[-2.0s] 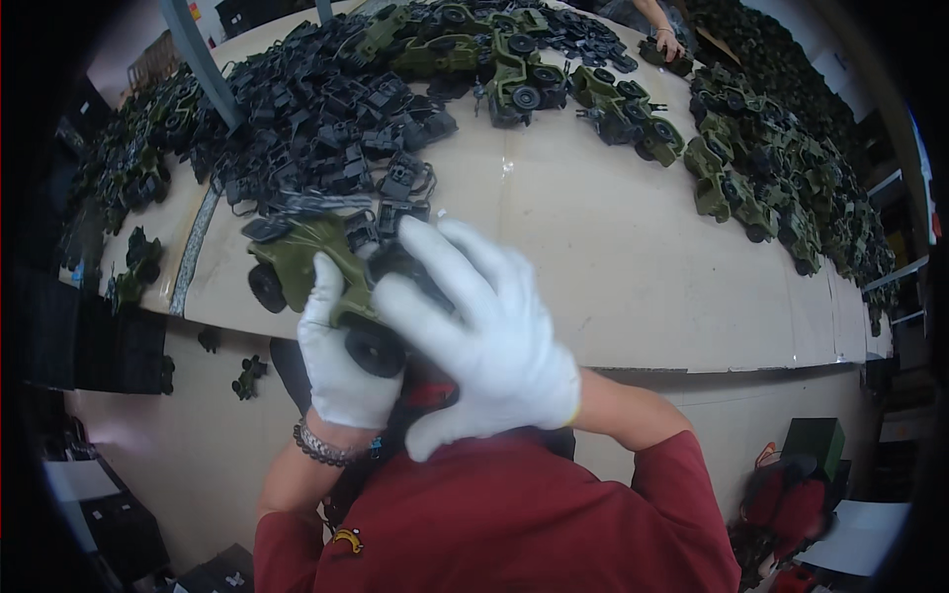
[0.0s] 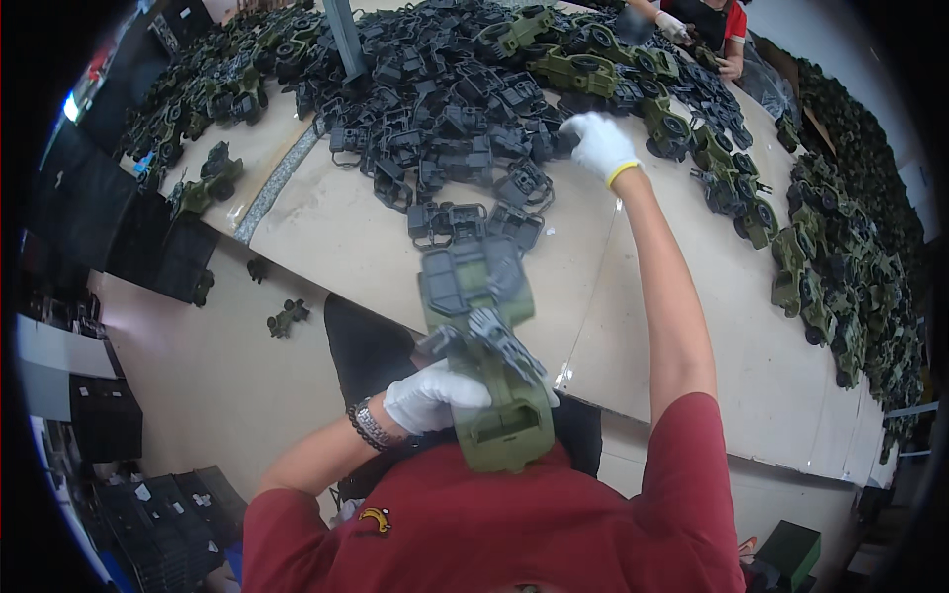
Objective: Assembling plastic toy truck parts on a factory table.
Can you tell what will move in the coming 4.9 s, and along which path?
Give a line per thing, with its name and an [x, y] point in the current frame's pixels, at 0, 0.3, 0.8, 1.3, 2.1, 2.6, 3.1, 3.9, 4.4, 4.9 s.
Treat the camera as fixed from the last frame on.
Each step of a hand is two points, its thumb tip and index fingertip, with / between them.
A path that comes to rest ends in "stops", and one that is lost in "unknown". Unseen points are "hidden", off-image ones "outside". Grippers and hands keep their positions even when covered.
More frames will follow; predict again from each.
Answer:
green toy truck: [486, 356] [441, 321] [457, 278] [453, 276] [454, 280] [468, 300] [300, 151] hidden hidden hidden
green toy truck: [730, 185] [730, 185] [730, 185] [730, 185] [730, 185] [730, 185] [730, 185] [723, 195] [496, 409] [434, 346]
dark gray plastic rack: [558, 141] [595, 196] [622, 238] [628, 257] [532, 338] [523, 293] hidden hidden hidden hidden
left hand: [472, 400]/[529, 366] [435, 339]/[480, 308] [444, 248]/[487, 248] [461, 268]/[495, 261] [487, 316]/[493, 284] [444, 273]/[511, 269] [251, 122]/[289, 125] [461, 197]/[478, 198] [475, 416]/[536, 404] [433, 348]/[466, 334]
right hand: [552, 150]/[550, 132] [609, 199]/[607, 185] [621, 255]/[624, 230] [607, 275]/[631, 237] [511, 377]/[524, 293] [475, 391]/[511, 297] [675, 189]/[716, 156] [729, 240]/[743, 243] [541, 330]/[522, 282] [573, 267]/[582, 250]

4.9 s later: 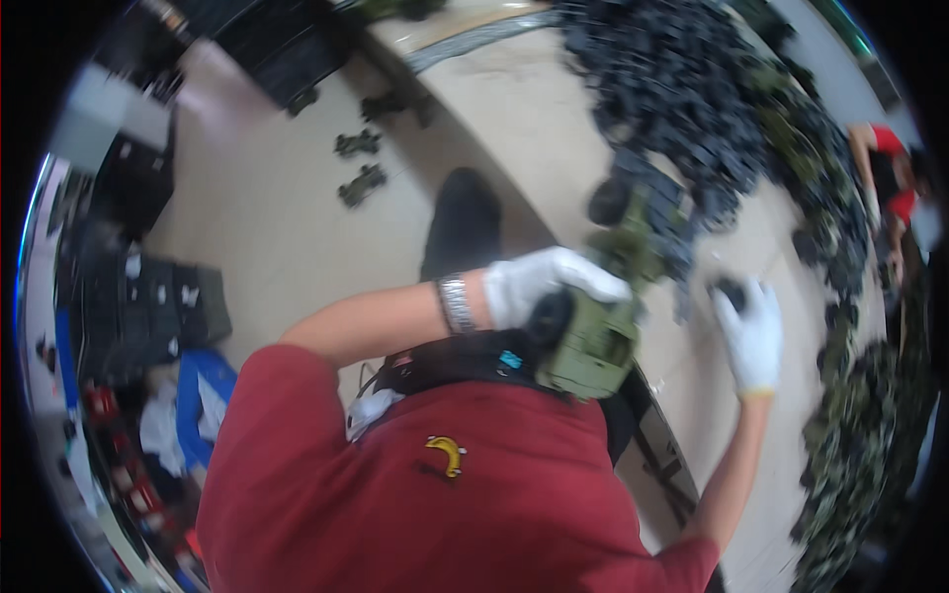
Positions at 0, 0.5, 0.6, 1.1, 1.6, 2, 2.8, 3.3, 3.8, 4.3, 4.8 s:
green toy truck: [615, 289] [621, 254] [640, 259] [666, 261] [689, 282] [703, 342] hidden hidden hidden hidden hidden
green toy truck: [816, 234] [816, 234] [816, 234] [816, 234] [816, 234] [816, 234] [816, 234] [814, 245] [730, 304] [582, 213] [632, 226]
dark gray plastic rack: [730, 294] [733, 320] [730, 329] [700, 338] [700, 359] [750, 391] hidden hidden hidden hidden hidden
dark gray plastic rack: hidden hidden hidden hidden hidden hidden hidden hidden hidden [723, 245] [710, 293]
left hand: [614, 291]/[637, 297] [628, 225]/[654, 249] [647, 226]/[668, 247] [678, 275]/[679, 262] [698, 310]/[707, 271] [713, 316]/[728, 355] outside [699, 202]/[737, 173] [709, 272]/[759, 236] [603, 227]/[594, 194] [655, 237]/[656, 223]
right hand: [723, 300]/[734, 291] [717, 331]/[746, 291] [706, 347]/[738, 302] [666, 359]/[713, 300] [639, 393]/[720, 313] [676, 436]/[778, 386] [820, 267]/[840, 264] [801, 270]/[829, 263] [790, 325]/[799, 276] [707, 240]/[750, 236] [699, 323]/[709, 267]

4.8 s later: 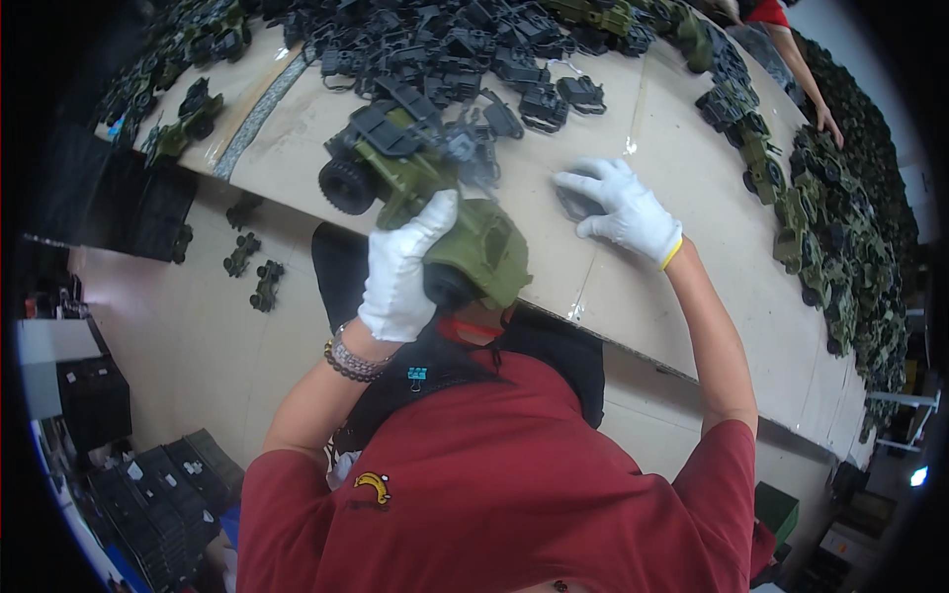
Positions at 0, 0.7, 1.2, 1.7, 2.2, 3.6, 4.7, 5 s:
green toy truck: [430, 200] [435, 192] [433, 189] [550, 227] hidden hidden hidden hidden
green toy truck: hidden [650, 72] [650, 72] [650, 72] [640, 78] [408, 194] [448, 188] [436, 196]
dark gray plastic rack: [578, 196] [531, 252] [544, 222] [623, 193] hidden hidden hidden hidden
dark gray plastic rack: [581, 95] [581, 95] [581, 95] [581, 95] [581, 95] [601, 160] [537, 249] [542, 260]
left hand: [448, 197]/[454, 179] [479, 211]/[458, 172] [415, 157]/[469, 147] [521, 191]/[591, 205] unknown
right hand: [587, 228]/[561, 173] [504, 301]/[521, 191] [510, 364]/[560, 169] [584, 310]/[636, 176] [683, 93]/[662, 52] [599, 183]/[613, 131] [509, 300]/[516, 193] [512, 342]/[521, 182]

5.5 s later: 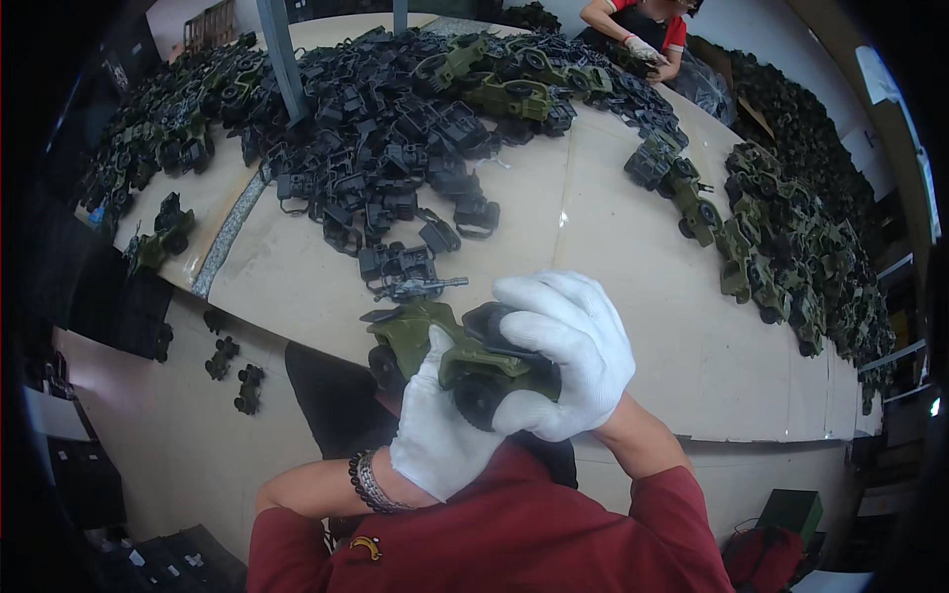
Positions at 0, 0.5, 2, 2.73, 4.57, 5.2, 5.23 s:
green toy truck: [452, 356] [137, 129] hidden hidden hidden hidden hidden
green toy truck: [516, 101] [504, 95] [389, 327] [364, 310] hidden hidden hidden
green toy truck: hidden hidden [577, 161] [577, 161] [586, 159] [395, 294] [394, 298]
dark gray plastic rack: [476, 216] [476, 216] [504, 244] [451, 338] hidden hidden hidden
left hand: [522, 400]/[501, 331] [119, 123]/[146, 124] [343, 303]/[398, 289] [392, 313]/[402, 295] [329, 174]/[319, 150] [390, 283]/[408, 263] [384, 289]/[403, 269]
right hand: [479, 420]/[512, 316] [520, 110]/[542, 78] [496, 270]/[518, 227] [450, 372]/[434, 305] [590, 140]/[589, 127] [518, 151]/[528, 134] [519, 159]/[528, 139]

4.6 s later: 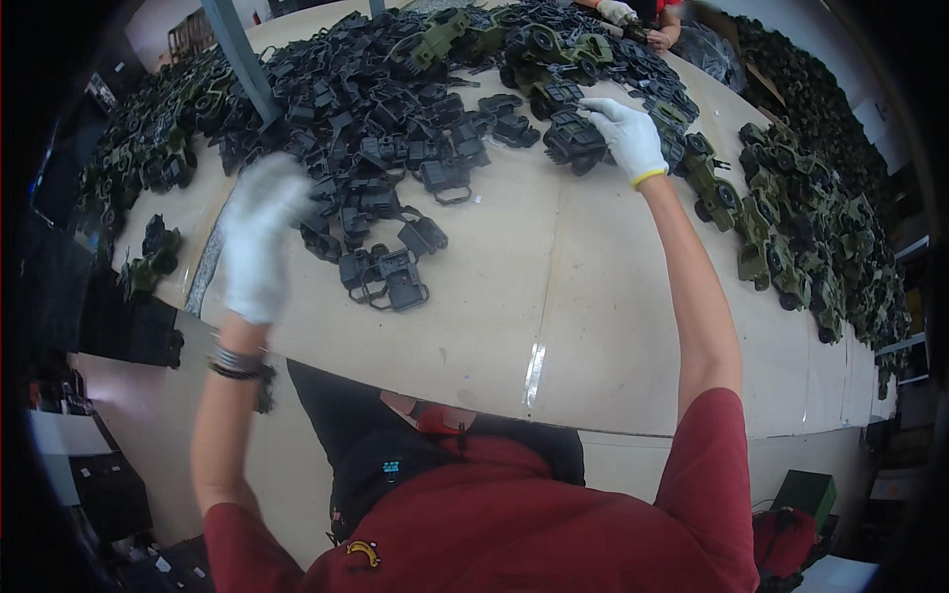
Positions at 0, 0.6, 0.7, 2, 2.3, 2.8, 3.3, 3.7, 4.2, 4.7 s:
green toy truck: [586, 138] [369, 312] [368, 317] [342, 348] [341, 354] [321, 336] [226, 218] [156, 237] [167, 326] [121, 340]
green toy truck: [148, 258] [148, 258] [148, 258] [148, 258] [148, 258] [148, 258] [148, 258] [148, 258] [145, 274] [152, 288]
dark gray plastic rack: [515, 130] [514, 126] [521, 126] [453, 369] [455, 376] [416, 371] [188, 171] [150, 197] [182, 287] hidden
left hand: [293, 185]/[286, 158] [363, 301]/[384, 274] [357, 309]/[380, 281] [362, 337]/[355, 301] [372, 351]/[344, 310] [342, 327]/[354, 293] [248, 180]/[289, 150] [159, 241]/[198, 198] [157, 326]/[173, 316] [112, 302]/[139, 297]
right hand: [590, 116]/[587, 102] [511, 133]/[521, 113] [513, 140]/[522, 119] [460, 398]/[440, 320] [458, 405]/[439, 327] [432, 426]/[398, 308] [220, 230]/[235, 142] [177, 231]/[156, 191] [171, 268]/[159, 239] [151, 277]/[167, 287]

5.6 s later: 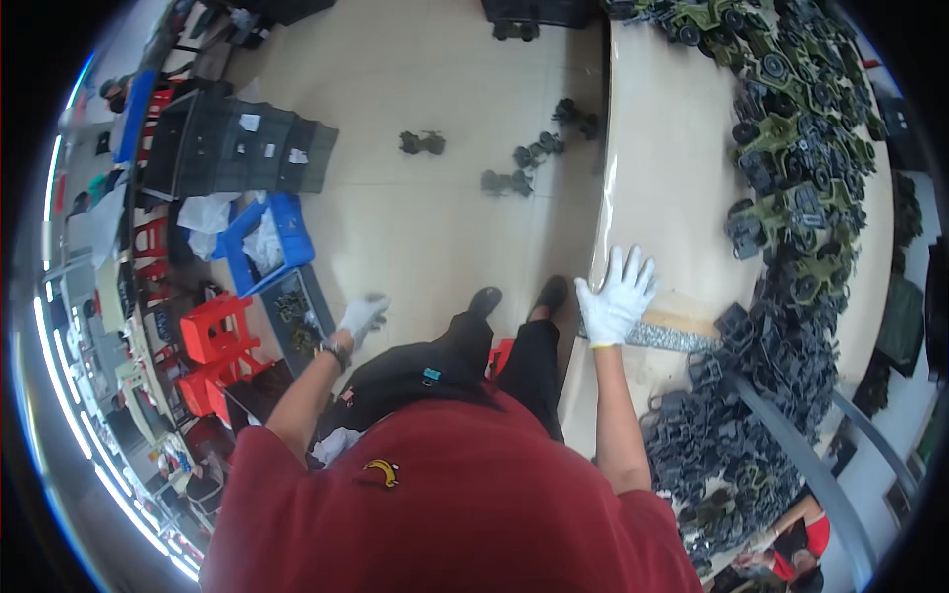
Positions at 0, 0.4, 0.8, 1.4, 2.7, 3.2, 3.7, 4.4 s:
green toy truck: [423, 142] [423, 142] [423, 142] [423, 142] [468, 180] [424, 86] hidden hidden
green toy truck: [507, 182] [507, 182] [507, 182] [507, 182] [490, 193] [463, 103] hidden hidden
green toy truck: [538, 150] [538, 150] [538, 150] [538, 150] [513, 192] [499, 101] hidden hidden
left hand: [390, 300]/[387, 300] [373, 275]/[371, 274] [346, 211]/[345, 207] [403, 152]/[408, 135] [472, 183]/[476, 191] [424, 95]/[441, 105] unknown
right hand: [584, 280]/[619, 247] [584, 280]/[620, 250] [532, 223]/[551, 196] [538, 151]/[553, 170] [498, 197]/[499, 197] [477, 112]/[481, 113] unknown

